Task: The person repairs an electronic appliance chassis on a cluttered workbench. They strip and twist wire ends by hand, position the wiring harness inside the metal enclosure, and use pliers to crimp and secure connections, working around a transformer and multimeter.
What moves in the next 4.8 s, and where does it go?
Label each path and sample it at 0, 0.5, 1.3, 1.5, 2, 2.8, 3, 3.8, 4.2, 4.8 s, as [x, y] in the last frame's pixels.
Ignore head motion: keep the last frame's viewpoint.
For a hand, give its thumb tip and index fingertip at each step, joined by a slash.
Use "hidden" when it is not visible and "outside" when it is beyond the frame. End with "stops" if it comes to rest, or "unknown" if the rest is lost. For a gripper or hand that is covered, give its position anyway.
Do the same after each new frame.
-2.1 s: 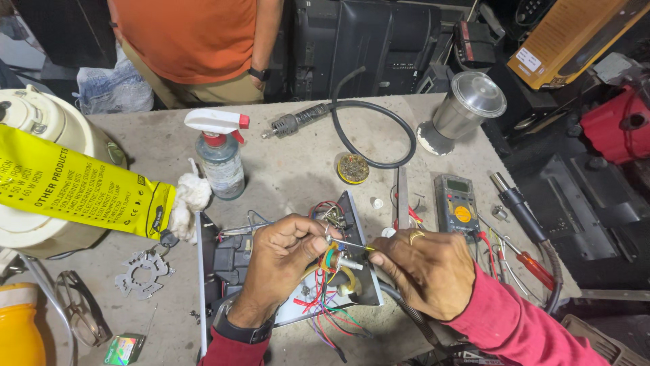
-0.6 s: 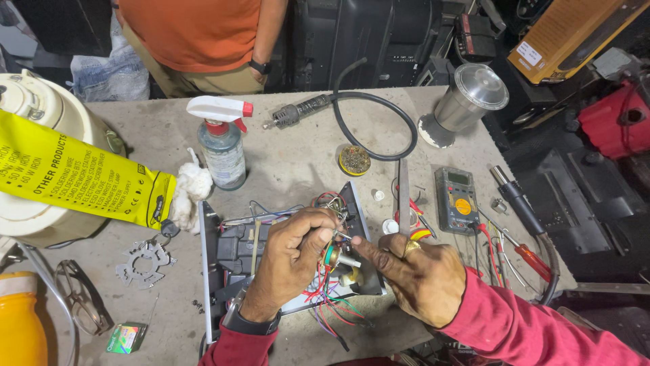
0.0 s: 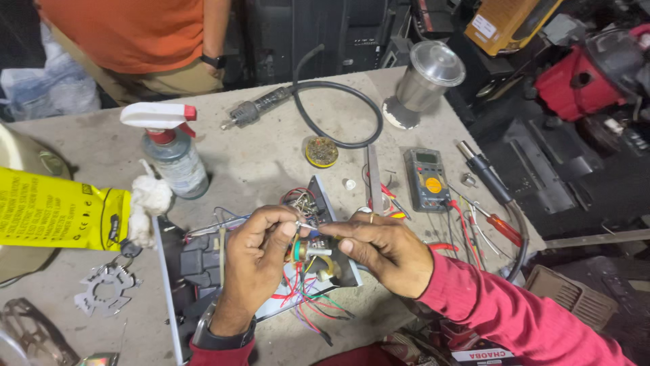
small yellow screwdriver: [313, 228] [428, 211] [405, 228] stops
red-handled needle-nose pliers: [441, 247] [435, 249] [429, 250] [432, 252] [474, 225] [340, 198] [341, 192] [327, 172] [334, 173] [339, 182]
green potentiometer with metal shaft: [303, 250] [288, 240] [307, 231] [309, 229] [307, 226] [300, 224] [301, 227] hidden hidden hidden
white strip-shaped wired component: [299, 225] [278, 219] [301, 202] [300, 203] [301, 201] [291, 197] [292, 197] [305, 200] [307, 193] [301, 189]
left hand: [293, 224]/[299, 220] [271, 226]/[269, 211] [302, 231]/[300, 204] [302, 229]/[294, 210] [298, 221]/[297, 206] [289, 217]/[294, 197] [290, 218]/[296, 202] [295, 220]/[297, 216] [294, 217]/[297, 204] [288, 213]/[288, 205]
right hand: [344, 245]/[325, 229] [426, 221]/[431, 203] [423, 262]/[438, 247] [437, 259]/[446, 251] [469, 239]/[460, 232] [367, 207]/[353, 174] [367, 191]/[350, 165] [340, 150]/[329, 139] [354, 157]/[341, 144] [356, 180]/[349, 159]

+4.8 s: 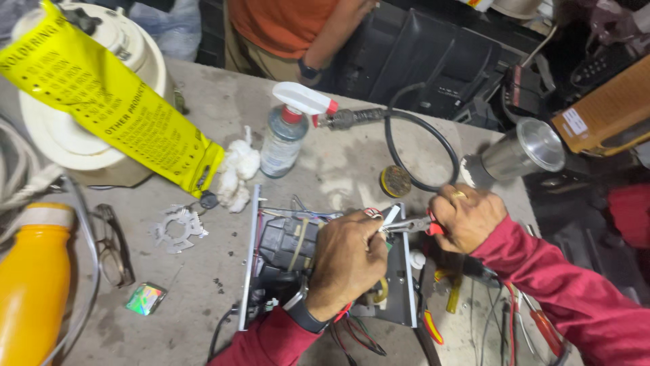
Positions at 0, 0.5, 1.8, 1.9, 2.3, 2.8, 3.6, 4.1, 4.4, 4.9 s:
red-handled needle-nose pliers: [420, 225] [423, 233] [468, 291] stops
green potentiometer with metal shaft: hidden hidden [405, 265] [401, 264] [398, 256] [395, 264] [387, 277] [385, 285] stops
white strip-shaped wired component: [389, 219] [388, 219] [389, 232] [387, 227] [392, 226] hidden hidden hidden hidden hidden
left hand: [378, 237]/[380, 230] [378, 238]/[383, 227] [377, 250]/[386, 219] [377, 251]/[381, 218] [364, 270]/[369, 235] [351, 315]/[359, 285] [382, 261]/[372, 233] [379, 251]/[380, 242] [379, 248]/[379, 241] [382, 242]/[387, 233]
right hand: [436, 229]/[439, 207] [436, 242]/[445, 218] [391, 277]/[401, 244] [399, 269]/[400, 246] [404, 253]/[402, 243] [402, 262]/[402, 255] [389, 279]/[389, 266] [436, 265]/[438, 251] [424, 271]/[423, 259] [417, 280]/[413, 269]

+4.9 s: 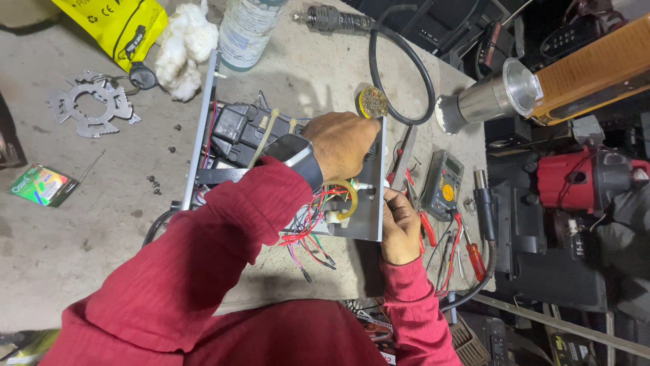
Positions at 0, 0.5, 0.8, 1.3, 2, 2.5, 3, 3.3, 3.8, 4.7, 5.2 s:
green potentiometer with metal shaft: [357, 185] [357, 185] [357, 185] [357, 185] [357, 185] [357, 185] [357, 185] [363, 187] [372, 191] [372, 188] [363, 205]
yellowish rubber tube: [349, 193] [349, 193] [353, 194] [319, 217] [325, 217] [340, 203] [339, 193] stops
left hand: [354, 154]/[361, 145] [357, 163]/[353, 165] [352, 168]/[357, 167] [352, 177]/[355, 174] [346, 172]/[352, 166] [354, 174]/[359, 167] [354, 174]/[358, 167] [357, 189]/[360, 183] [349, 222]/[349, 209] [352, 223]/[351, 213] [364, 195]/[362, 179]
right hand: [380, 202]/[376, 192] [402, 210]/[400, 200] [343, 213]/[368, 187] [346, 230]/[351, 216] [347, 223]/[349, 236] [362, 234]/[380, 228] [380, 205]/[373, 204] [383, 204]/[372, 207] [380, 203]/[367, 204] [379, 209]/[375, 201] [379, 209]/[372, 202]

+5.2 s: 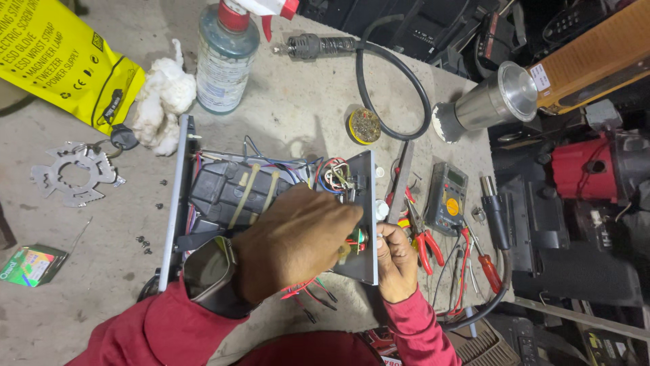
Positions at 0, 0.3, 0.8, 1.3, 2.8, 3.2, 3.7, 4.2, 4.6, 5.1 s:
green potentiometer with metal shaft: [360, 239] [360, 240] [362, 238] [367, 236] [360, 237] [365, 246] [365, 237] [367, 238] [365, 238] [357, 253]
left hand: [350, 246]/[347, 230] [359, 214]/[357, 211] [356, 198]/[361, 190] [333, 169]/[330, 166] [342, 236]/[346, 196] [359, 248]/[365, 228] [351, 263]/[348, 252] [345, 272]/[348, 244] [337, 272]/[339, 239] [333, 299]/[330, 282]
right hand: [377, 240]/[370, 232] [378, 239]/[371, 232] [379, 240]/[371, 234] [387, 239]/[380, 231] [380, 242]/[373, 236] [380, 240]/[373, 235] [378, 236]/[371, 231] [386, 231]/[378, 224] [388, 228]/[379, 221] [380, 231]/[372, 213]

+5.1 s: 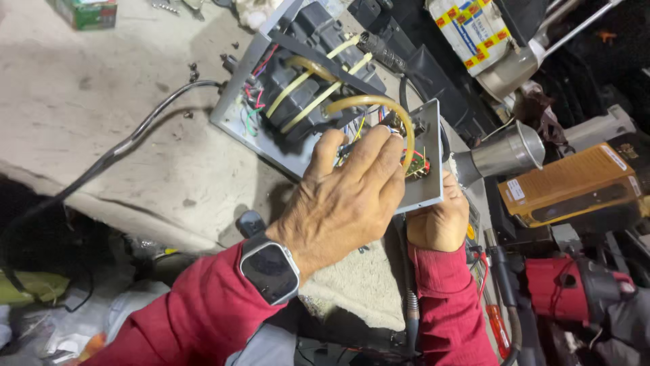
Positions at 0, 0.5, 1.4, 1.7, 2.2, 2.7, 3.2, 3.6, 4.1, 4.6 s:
green potentiometer with metal shaft: [417, 166] hidden hidden hidden [413, 161] [413, 161] [413, 161] [408, 167] [397, 176] [401, 166]
open metal appliance chassis: [325, 107] [330, 105] [356, 151] [360, 155] [337, 91] [387, 42] [364, 77] [360, 71] [347, 88] [346, 87]
yellowish rubber tube: [374, 101] [374, 101] [374, 101] [374, 101] [374, 101] [374, 101] [374, 101] [391, 124] [410, 150] [405, 156]
small metal washer: hidden hidden [482, 321] [472, 312] [469, 287] [464, 255] [458, 210] hidden hidden hidden
left hand: [389, 194]/[395, 165] [417, 177]/[425, 155] [371, 172]/[390, 151] [370, 178]/[387, 153] [379, 157]/[400, 138] [405, 96]/[417, 87] [396, 135]/[399, 134] [408, 163]/[406, 156] [391, 195]/[395, 182] [395, 201]/[393, 190]
right hand: [426, 181]/[421, 160] [422, 168]/[411, 164] [512, 310]/[509, 300] [468, 318]/[468, 309] [425, 288]/[427, 280] [422, 269]/[423, 261] [456, 213]/[465, 205] [425, 172]/[434, 138] [415, 178]/[420, 153] [412, 177]/[416, 146]

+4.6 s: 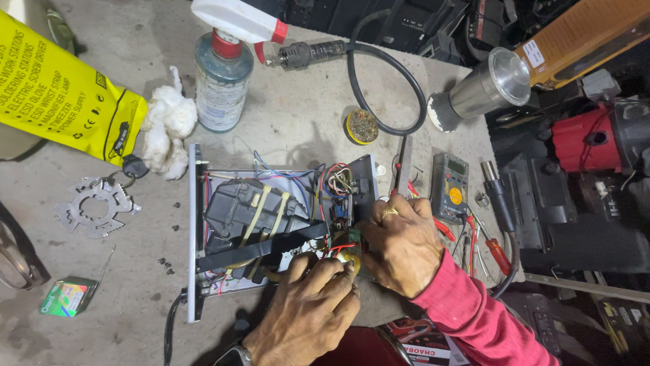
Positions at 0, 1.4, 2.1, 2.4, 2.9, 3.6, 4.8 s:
red and yellow wire cutter: [398, 237] [398, 237] [389, 246] [400, 243] [433, 240] [393, 334] [387, 258]
green potentiometer with metal shaft: [355, 240] hidden hidden hidden hidden [349, 226] hidden
white strip-shaped wired component: hidden [361, 232] [369, 215] [373, 213] [370, 209] [381, 211] [385, 230]
open metal appliance chassis: [279, 230] [287, 240] stops
left hand: [350, 312]/[348, 294] [359, 245]/[359, 217] [366, 226]/[369, 205] [369, 224]/[366, 215] [367, 217]/[367, 204] [379, 219]/[373, 215] [379, 231]/[378, 227]
right hand: [364, 261]/[359, 231] [357, 261]/[366, 244] [390, 275]/[400, 263] [410, 261]/[418, 246] [456, 248]/[453, 231] [383, 312]/[362, 312] [382, 281]/[403, 233]

